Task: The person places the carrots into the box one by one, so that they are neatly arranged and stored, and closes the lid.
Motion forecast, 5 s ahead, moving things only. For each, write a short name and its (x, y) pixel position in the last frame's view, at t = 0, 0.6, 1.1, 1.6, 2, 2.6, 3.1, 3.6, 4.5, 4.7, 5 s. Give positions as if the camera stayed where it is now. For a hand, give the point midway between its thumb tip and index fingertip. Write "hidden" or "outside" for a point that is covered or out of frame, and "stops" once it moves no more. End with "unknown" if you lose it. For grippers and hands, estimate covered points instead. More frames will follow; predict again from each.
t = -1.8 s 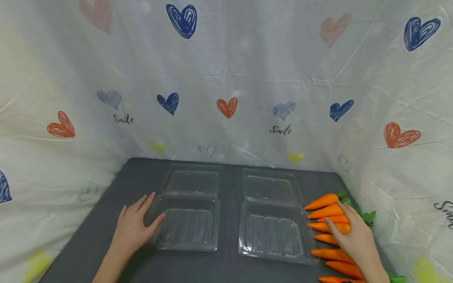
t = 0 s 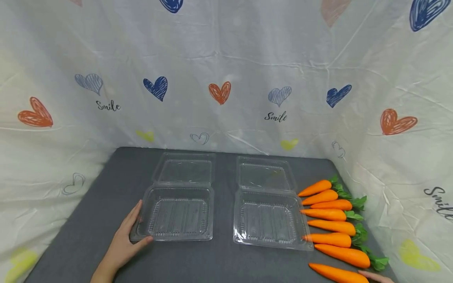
orange carrot with green leaves: hidden hidden (336, 238) (287, 206) (254, 191) (208, 179) (184, 181) (176, 190) (179, 202) stops

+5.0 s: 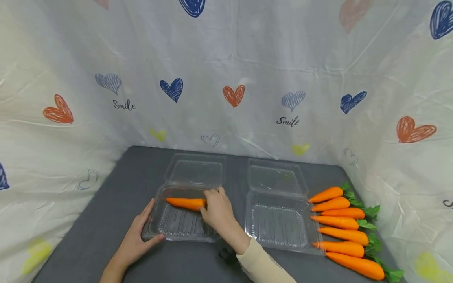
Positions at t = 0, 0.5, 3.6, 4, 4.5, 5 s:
orange carrot with green leaves: (359, 266) (359, 266) (353, 264) (353, 264) (356, 263) (363, 250)
right hand: (200, 200) (228, 206) (336, 240) (330, 243) (326, 237) (376, 255)

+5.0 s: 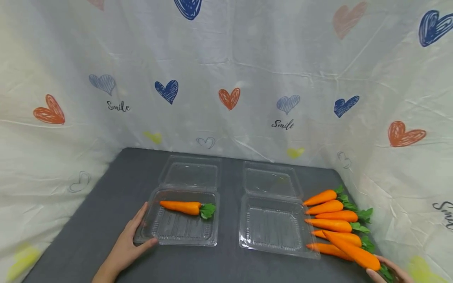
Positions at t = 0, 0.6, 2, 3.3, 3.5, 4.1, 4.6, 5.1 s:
orange carrot with green leaves: (356, 252) (314, 217) (228, 195) (180, 217) stops
right hand: (369, 257) (328, 226) (238, 203) (191, 219) (189, 221) (191, 217) (190, 218) (204, 223)

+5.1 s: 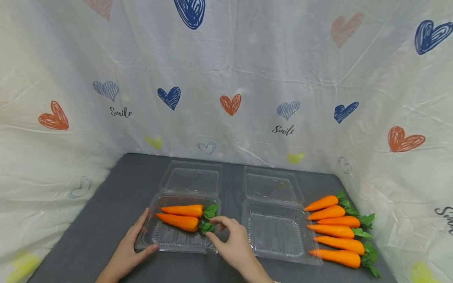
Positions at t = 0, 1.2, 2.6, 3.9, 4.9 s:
orange carrot with green leaves: (339, 257) (339, 257) (336, 256) (358, 249) (299, 210)
right hand: (206, 228) (350, 237) (349, 259) (373, 255) (306, 219)

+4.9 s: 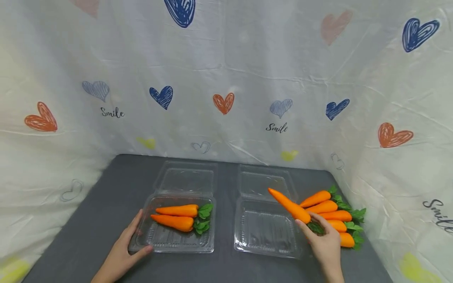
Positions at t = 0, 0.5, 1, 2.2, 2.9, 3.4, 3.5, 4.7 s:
orange carrot with green leaves: (293, 208) (253, 204) (220, 204) (171, 231) (172, 235) stops
right hand: (300, 216) (260, 210) (228, 211) (180, 236) (182, 242) (212, 228) (231, 226) (353, 239)

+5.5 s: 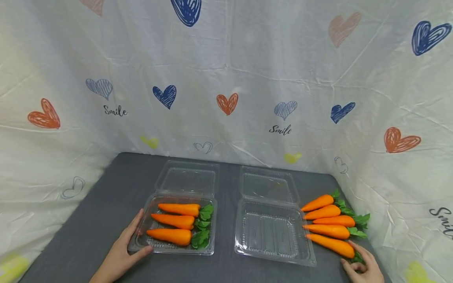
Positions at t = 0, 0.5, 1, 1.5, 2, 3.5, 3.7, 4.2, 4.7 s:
orange carrot with green leaves: (334, 245) (333, 246) (344, 246) (302, 223) (253, 214) (170, 226) stops
left hand: (146, 227) (146, 227) (145, 228) (146, 228) (146, 228) (146, 228) (145, 228) (132, 214) (141, 190)
right hand: (345, 251) (346, 254) (360, 251) (314, 230) (262, 220) (180, 227) (179, 229) (196, 206) (214, 194)

